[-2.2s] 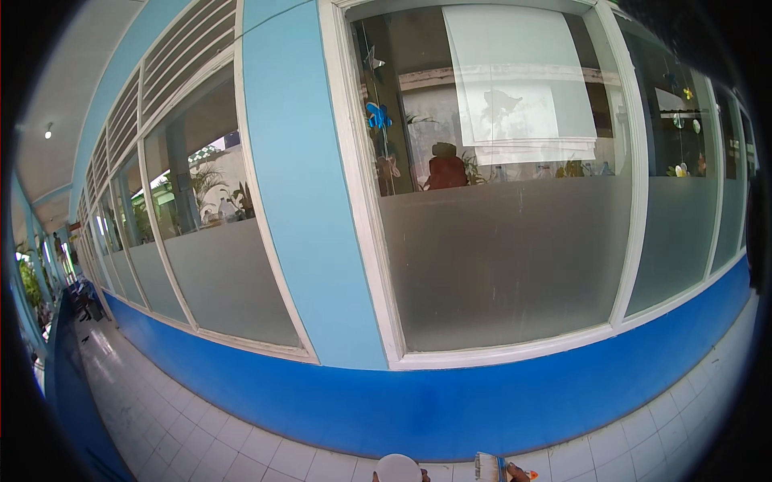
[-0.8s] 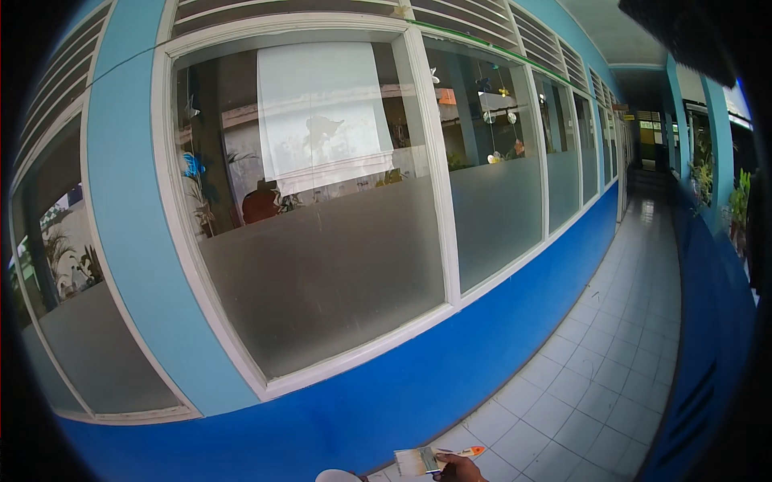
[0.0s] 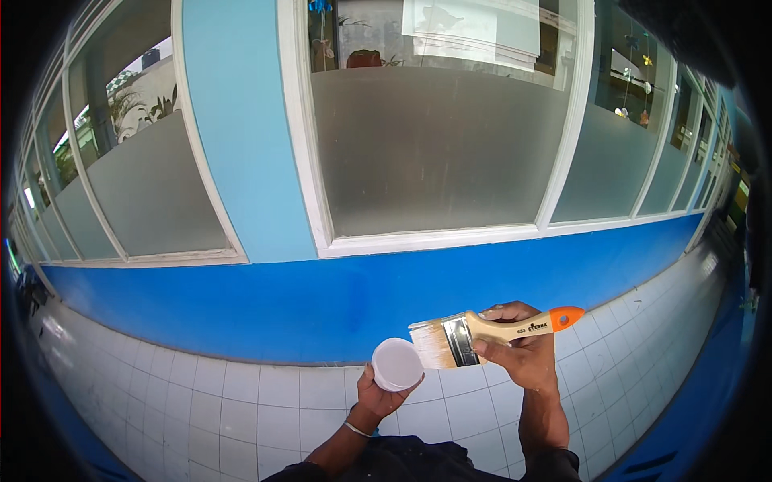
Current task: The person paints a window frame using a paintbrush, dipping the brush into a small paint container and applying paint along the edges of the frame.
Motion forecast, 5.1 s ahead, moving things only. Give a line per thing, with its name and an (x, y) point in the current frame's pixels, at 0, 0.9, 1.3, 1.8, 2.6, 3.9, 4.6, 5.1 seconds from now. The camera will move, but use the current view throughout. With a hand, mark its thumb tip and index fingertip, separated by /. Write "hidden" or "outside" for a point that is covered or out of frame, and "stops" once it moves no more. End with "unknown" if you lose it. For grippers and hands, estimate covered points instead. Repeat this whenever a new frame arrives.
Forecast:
wooden paintbrush with orange tip: (485, 333) (406, 346) (395, 349) (399, 347) (412, 340) outside outside outside
small white paint container: (397, 364) (386, 371) (387, 371) (388, 367) (386, 363) (307, 293) hidden hidden
left hand: (363, 360)/(397, 346) (357, 364)/(391, 345) (357, 366)/(390, 346) (358, 363)/(391, 343) (353, 360)/(388, 339) (287, 308)/(306, 288) (267, 311)/(281, 294) (281, 310)/(292, 289)
right hand: (479, 340)/(487, 314) (400, 360)/(402, 343) (394, 363)/(395, 346) (399, 360)/(399, 343) (407, 354)/(406, 337) outside outside outside

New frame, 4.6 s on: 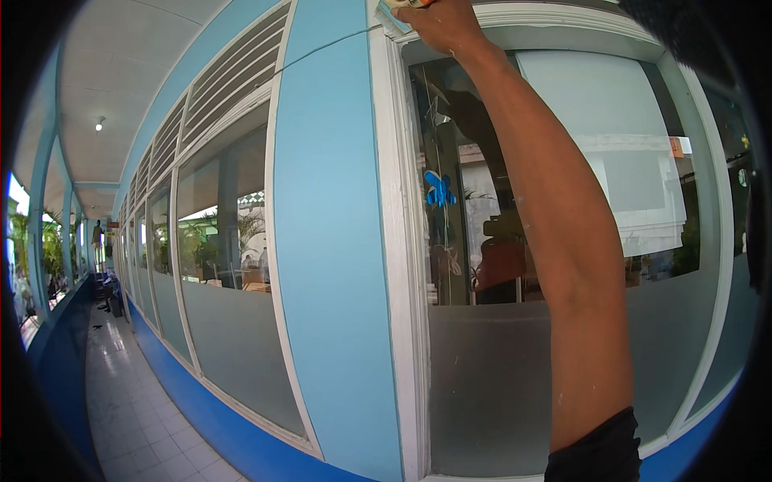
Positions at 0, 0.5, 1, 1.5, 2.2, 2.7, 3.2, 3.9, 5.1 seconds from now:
wooden paintbrush with orange tip: (401, 6) (396, 18) (391, 19) (397, 22) (402, 22) (404, 31) (401, 26) (405, 38) (404, 51)
right hand: (392, 9)/(404, 8) (387, 24)/(397, 23) (390, 22)/(398, 23) (394, 24)/(402, 26) (402, 23)/(409, 27) (403, 29)/(409, 33) (401, 27)/(408, 32) (408, 23)/(414, 31) (408, 27)/(413, 37)

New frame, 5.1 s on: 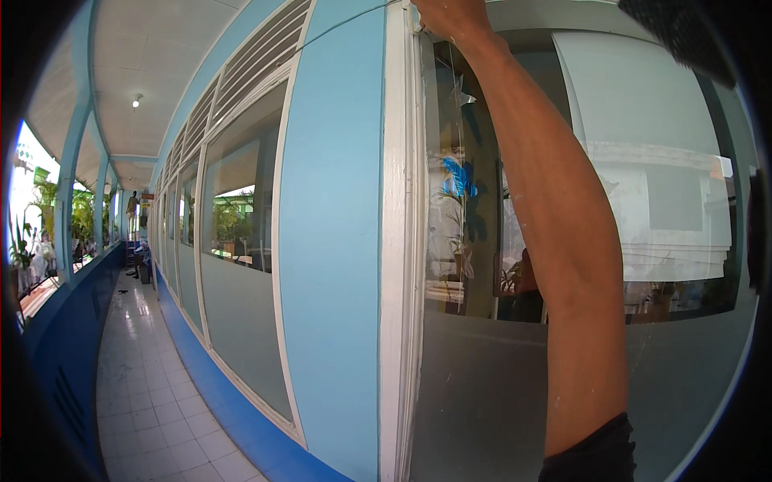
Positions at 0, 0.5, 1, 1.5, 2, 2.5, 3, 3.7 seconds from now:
wooden paintbrush with orange tip: (416, 19) hidden hidden hidden hidden (418, 62) hidden hidden
right hand: outside/(425, 5) outside/(425, 6) outside/(427, 5) outside/(420, 8) (416, 6)/(420, 16) (421, 23)/(432, 34) outside/(431, 3) (417, 7)/(425, 23)

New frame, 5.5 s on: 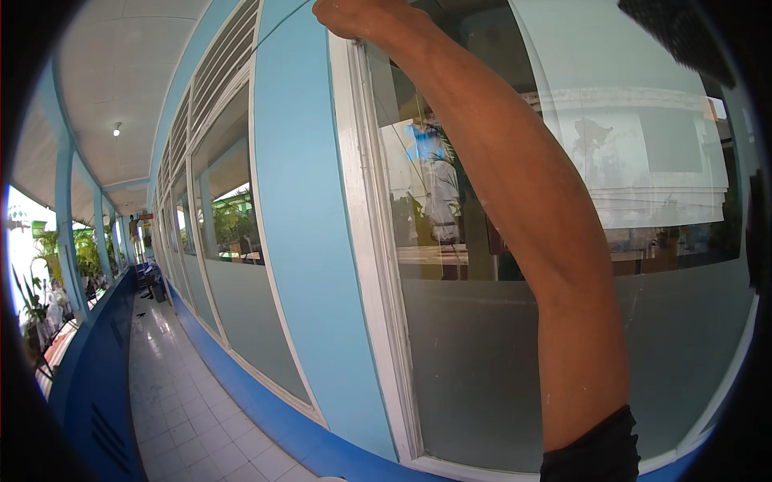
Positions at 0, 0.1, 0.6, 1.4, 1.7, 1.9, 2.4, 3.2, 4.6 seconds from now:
wooden paintbrush with orange tip: hidden hidden hidden (328, 14) (329, 18) (343, 48) (341, 36) (337, 17) (541, 478)
small white paint container: (330, 480) (333, 480) outside outside outside outside outside outside outside
right hand: outside/(342, 3) outside/(341, 3) (327, 2)/(340, 11) (331, 24)/(343, 30) (330, 43)/(336, 30) (337, 23)/(353, 25) outside (329, 20)/(348, 33) (560, 475)/(565, 456)

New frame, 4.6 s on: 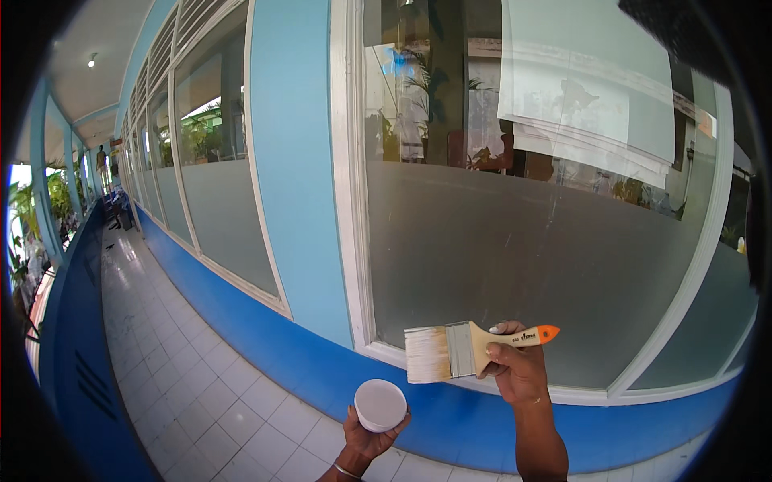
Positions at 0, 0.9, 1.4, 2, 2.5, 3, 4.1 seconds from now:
wooden paintbrush with orange tip: (475, 347) (459, 427) (453, 434) (446, 382) (432, 26) outside outside
small white paint container: (380, 406) (432, 434) (427, 436) (394, 414) (334, 327) (341, 290) (331, 293)
left hand: (347, 404)/(388, 391) (400, 435)/(436, 405) (396, 438)/(434, 408) (361, 409)/(400, 386) (301, 325)/(335, 317) (311, 315)/(339, 302) (305, 313)/(333, 300)
right hand: (492, 346)/(496, 331) (453, 440)/(454, 420) (450, 446)/(450, 430) (447, 377)/(452, 364) (415, 26)/(436, 17) outside outside

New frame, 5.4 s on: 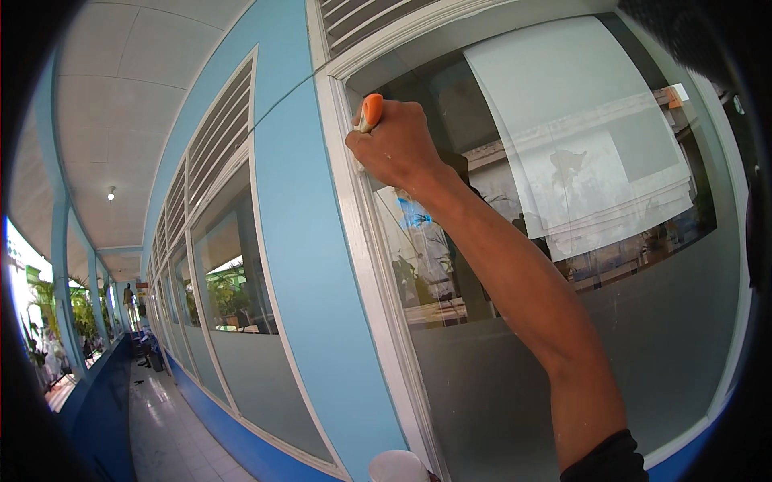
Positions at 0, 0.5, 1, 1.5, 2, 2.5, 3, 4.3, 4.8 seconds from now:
wooden paintbrush with orange tip: (365, 120) (365, 132) (368, 130) (368, 131) (377, 149) (374, 143) (378, 138) (387, 152) (392, 195)
small white paint container: (397, 468) (394, 468) (401, 471) (401, 472) (406, 472) (409, 472) stops
right hand: (362, 139)/(364, 136) (360, 142)/(360, 135) (362, 143)/(363, 143) (358, 140)/(360, 128) (371, 161)/(371, 156) (369, 154)/(372, 149) (371, 149)/(371, 143) (374, 163)/(378, 147) (379, 202)/(383, 189)

